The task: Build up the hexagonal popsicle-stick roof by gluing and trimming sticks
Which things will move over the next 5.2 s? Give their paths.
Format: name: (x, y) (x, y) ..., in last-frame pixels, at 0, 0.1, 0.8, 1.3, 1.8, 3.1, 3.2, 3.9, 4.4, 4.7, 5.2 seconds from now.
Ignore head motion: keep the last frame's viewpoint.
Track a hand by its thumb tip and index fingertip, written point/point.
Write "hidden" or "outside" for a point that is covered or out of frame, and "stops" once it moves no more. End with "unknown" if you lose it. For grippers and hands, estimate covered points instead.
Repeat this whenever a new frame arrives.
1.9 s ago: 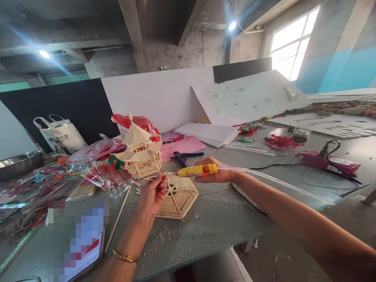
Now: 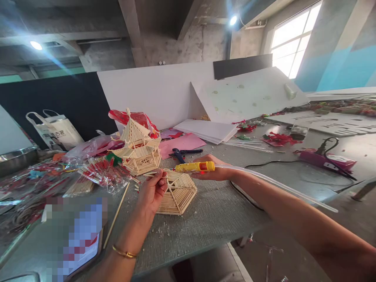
yellow hot glue gun: (197, 167) (197, 167) (197, 167) (197, 166) (201, 151) (199, 158) stops
short wooden stick: (163, 171) (163, 171) (163, 170) (162, 170) (167, 180) (169, 197) stops
short wooden stick: (150, 175) (150, 175) (151, 175) (151, 175) (158, 179) (157, 198) (157, 200) (160, 201) stops
left hand: (163, 171)/(161, 172) (163, 171)/(161, 172) (162, 171)/(162, 172) (161, 170)/(161, 172) (173, 179)/(172, 181) (175, 197)/(174, 200) (175, 197)/(175, 201) stops
right hand: (193, 177)/(198, 175) (193, 177)/(199, 175) (194, 177)/(199, 175) (193, 177)/(196, 176) (199, 159)/(200, 159) (198, 166)/(202, 166) (198, 166)/(199, 166) (197, 166)/(197, 165) (197, 166)/(199, 166) (197, 166)/(199, 165) (197, 167)/(203, 166)

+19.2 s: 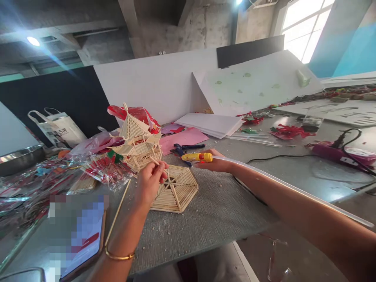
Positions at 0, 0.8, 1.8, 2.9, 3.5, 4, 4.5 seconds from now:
yellow hot glue gun: (199, 157) (197, 161) (195, 166) stops
short wooden stick: (156, 162) (140, 166) (156, 171) stops
left hand: (165, 164)/(166, 167) (145, 163)/(144, 167) (161, 169)/(160, 171) stops
right hand: (196, 166)/(199, 166) (194, 170)/(191, 168) (193, 176)/(199, 174) stops

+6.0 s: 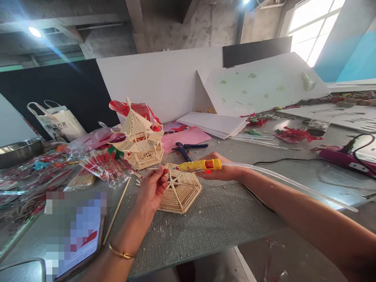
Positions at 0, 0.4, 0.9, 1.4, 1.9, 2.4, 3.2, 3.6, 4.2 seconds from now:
yellow hot glue gun: (201, 165) (203, 164) (209, 153) (218, 150) (218, 156) (221, 159) stops
short wooden stick: (159, 169) (159, 169) (151, 167) (150, 187) (168, 196) (172, 194) (171, 185) stops
left hand: (164, 168)/(162, 170) (163, 168)/(163, 169) (155, 164)/(153, 167) (159, 187)/(155, 187) (175, 201)/(174, 201) (180, 200)/(181, 201) (180, 200)/(178, 207) (180, 200)/(179, 205) (180, 201)/(177, 209)
right hand: (198, 175)/(206, 175) (198, 174)/(207, 174) (208, 159)/(211, 158) (217, 155)/(219, 154) (224, 163)/(220, 158) (203, 162)/(197, 158) (178, 199)/(173, 195) (177, 196)/(174, 196) (177, 197)/(176, 199)

